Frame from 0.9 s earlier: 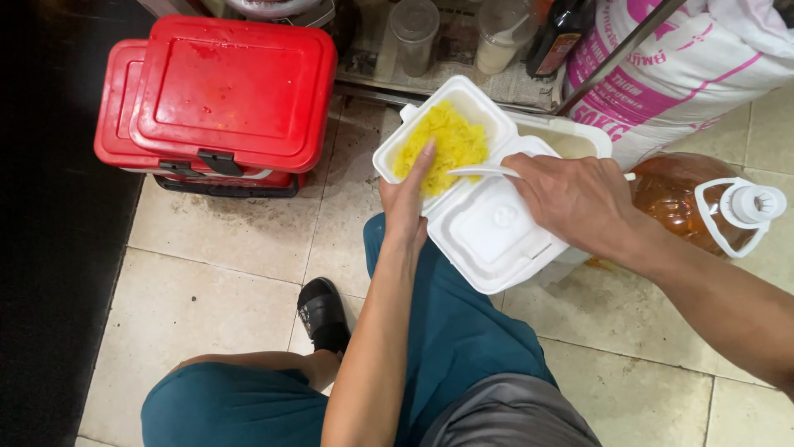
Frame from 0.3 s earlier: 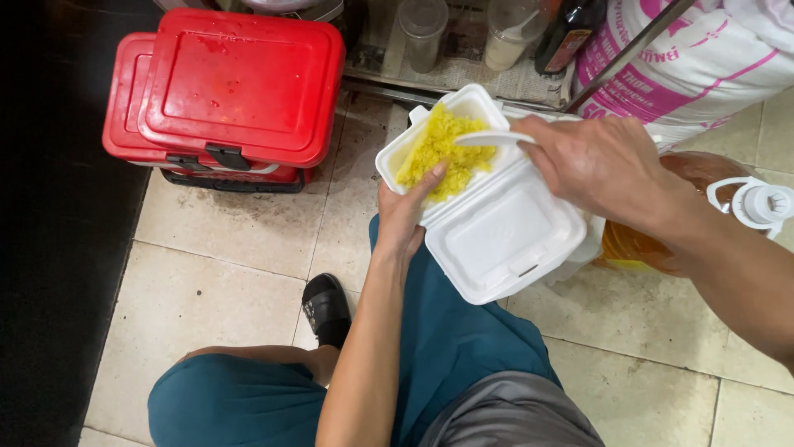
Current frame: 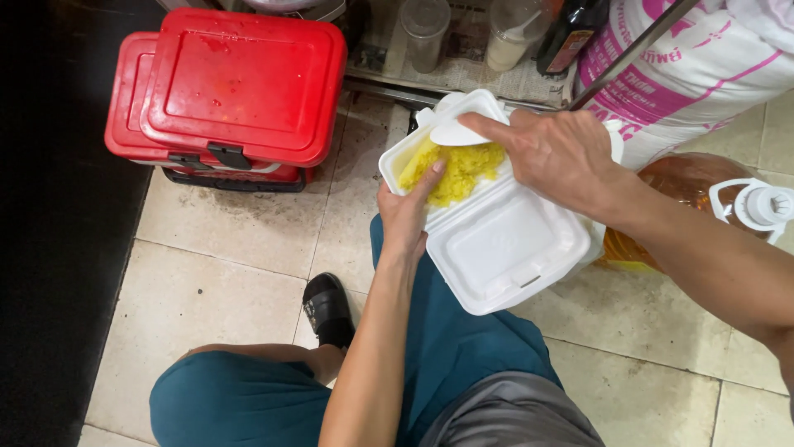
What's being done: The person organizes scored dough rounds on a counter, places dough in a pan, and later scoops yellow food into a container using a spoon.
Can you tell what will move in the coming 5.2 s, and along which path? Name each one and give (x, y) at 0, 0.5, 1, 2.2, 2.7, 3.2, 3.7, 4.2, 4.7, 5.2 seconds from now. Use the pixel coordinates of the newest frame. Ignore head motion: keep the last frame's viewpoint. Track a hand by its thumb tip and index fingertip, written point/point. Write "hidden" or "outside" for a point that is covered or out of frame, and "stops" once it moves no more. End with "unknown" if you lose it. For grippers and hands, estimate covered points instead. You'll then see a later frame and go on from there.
white foam clamshell box with yellow rice: (480, 202) (429, 207) (377, 209) (400, 222) (396, 220) (425, 199) (480, 166) (470, 178) (453, 177) (251, 119)
white plastic rice spoon: (478, 130) (514, 112) (499, 199) (502, 198) (489, 215) (512, 158) (462, 170) (466, 118) (543, 90) (520, 175)
left hand: (441, 168)/(428, 151) (384, 174)/(379, 162) (306, 167)/(321, 161) (323, 174)/(345, 174) (312, 180)/(323, 174) (339, 172)/(367, 165) (371, 153)/(407, 135) (396, 156)/(408, 140) (388, 166)/(384, 150) (81, 146)/(141, 108)
right hand: (516, 136)/(464, 112) (524, 126)/(517, 112) (517, 194)/(510, 190) (514, 196)/(510, 187) (502, 214)/(493, 211) (521, 176)/(519, 185) (484, 181)/(483, 169) (486, 149)/(472, 124) (541, 116)/(538, 93) (390, 125)/(385, 115)

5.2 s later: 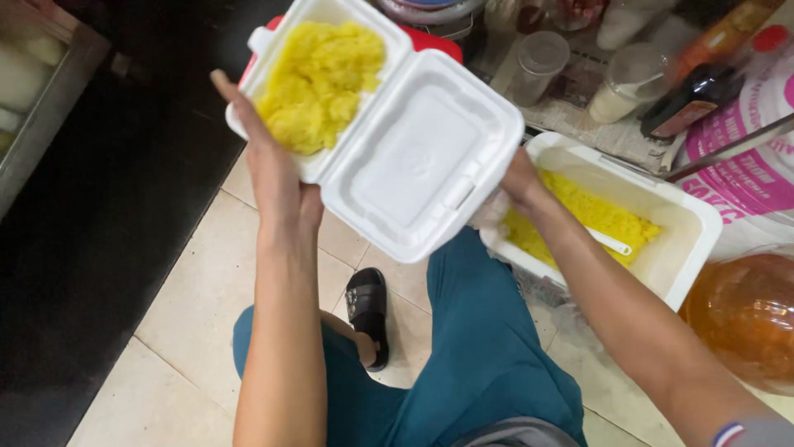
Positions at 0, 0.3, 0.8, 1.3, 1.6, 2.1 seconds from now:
white foam clamshell box with yellow rice: (372, 118) (354, 129) (430, 180) (433, 282) (357, 235) hidden
red cooler lid: (366, 60) (373, 63) (560, 168) (608, 201) (581, 186) hidden
left hand: (241, 109)/(286, 88) (205, 123)/(252, 102) (299, 149)/(351, 147) (302, 224)/(365, 223) (180, 191)/(270, 181) unknown
right hand: (481, 152)/(477, 141) (437, 142)/(427, 136) (623, 250)/(629, 241) (670, 262)/(689, 260) (584, 225)/(617, 213) outside

